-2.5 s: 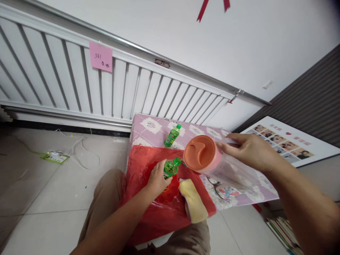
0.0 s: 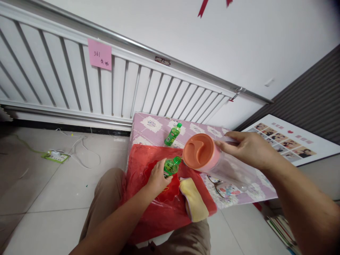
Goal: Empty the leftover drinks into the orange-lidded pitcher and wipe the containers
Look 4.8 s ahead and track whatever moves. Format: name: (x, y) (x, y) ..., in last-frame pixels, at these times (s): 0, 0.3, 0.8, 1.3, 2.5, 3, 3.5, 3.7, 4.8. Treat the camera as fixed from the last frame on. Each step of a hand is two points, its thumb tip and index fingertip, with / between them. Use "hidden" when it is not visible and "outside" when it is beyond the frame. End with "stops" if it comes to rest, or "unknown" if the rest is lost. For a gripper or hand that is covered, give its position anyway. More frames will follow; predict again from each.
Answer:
orange-lidded clear pitcher: hidden (215, 162) (215, 162) (215, 162) (214, 160) (208, 164) (199, 147) (197, 142) (184, 144)

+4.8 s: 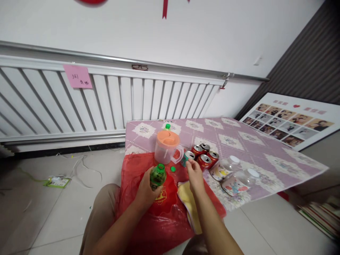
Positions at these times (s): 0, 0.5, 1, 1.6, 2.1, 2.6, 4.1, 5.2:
green bottle cap: (173, 169) (173, 170) (177, 170) (161, 166) (161, 166) (161, 167) stops
right hand: (187, 161)/(186, 159) (171, 168)/(174, 164) (175, 170)/(174, 168) (161, 169)/(155, 161) (159, 170)/(158, 164) (155, 167)/(162, 162) (167, 171)/(162, 163) (179, 185)/(180, 175)

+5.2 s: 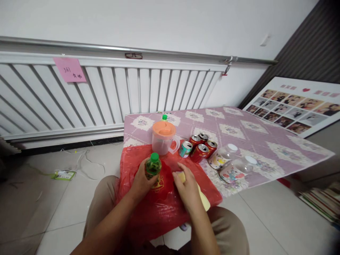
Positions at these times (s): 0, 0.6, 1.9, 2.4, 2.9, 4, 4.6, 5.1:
yellow cloth: (195, 193) (186, 185) (170, 176) (164, 171) stops
right hand: (174, 173)/(176, 164) (189, 195)/(191, 184) (170, 178)/(176, 166) (163, 174)/(170, 162) (162, 177)/(169, 164) (162, 177)/(169, 163) (163, 178)/(167, 165) (163, 178)/(166, 164)

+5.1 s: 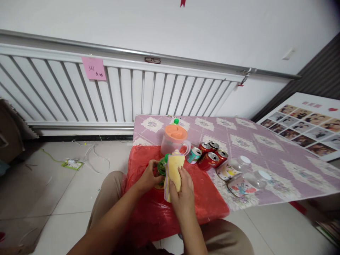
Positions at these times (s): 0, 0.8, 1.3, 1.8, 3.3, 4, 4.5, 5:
green plastic bottle: (162, 167) (164, 166) (165, 165) (165, 165) (165, 171) (199, 189) (228, 175) (226, 175)
green bottle cap: (167, 157) (170, 156) (170, 155) (167, 149) (166, 153) (212, 176) (242, 165) (240, 164)
yellow cloth: (175, 174) (178, 179) (175, 180) (175, 178) (187, 190) (193, 196) stops
left hand: (165, 177)/(160, 164) (169, 176)/(163, 160) (167, 175)/(163, 159) (169, 175)/(165, 158) (167, 177)/(162, 161) (192, 198)/(187, 169) (145, 166)/(140, 159) (135, 171)/(132, 167)
right hand: (173, 180)/(177, 167) (182, 192)/(179, 179) (180, 192)/(177, 179) (179, 186)/(181, 171) (190, 199)/(195, 185) (193, 203)/(197, 184) (218, 181)/(227, 179) (217, 179)/(226, 178)

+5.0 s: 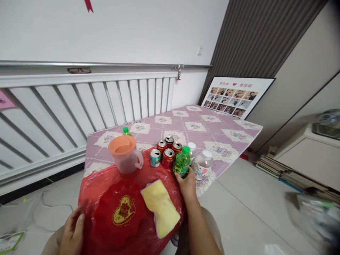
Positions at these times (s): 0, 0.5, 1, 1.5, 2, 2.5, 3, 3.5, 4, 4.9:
green plastic bottle: (126, 133) (126, 133) (126, 133) (126, 133) (115, 137) (99, 142) (75, 150) (96, 198) (111, 197) (104, 199)
left hand: (82, 214)/(82, 208) (84, 212)/(87, 207) (81, 187)/(79, 184) (118, 143)/(115, 138) unknown
right hand: (177, 171)/(184, 166) (180, 177)/(186, 172) (172, 181)/(171, 182) (169, 181)/(170, 183) (169, 182)/(170, 184) (169, 181)/(169, 184) (167, 181)/(168, 184) (170, 181)/(170, 182) (120, 191)/(126, 181) (106, 187)/(110, 179)

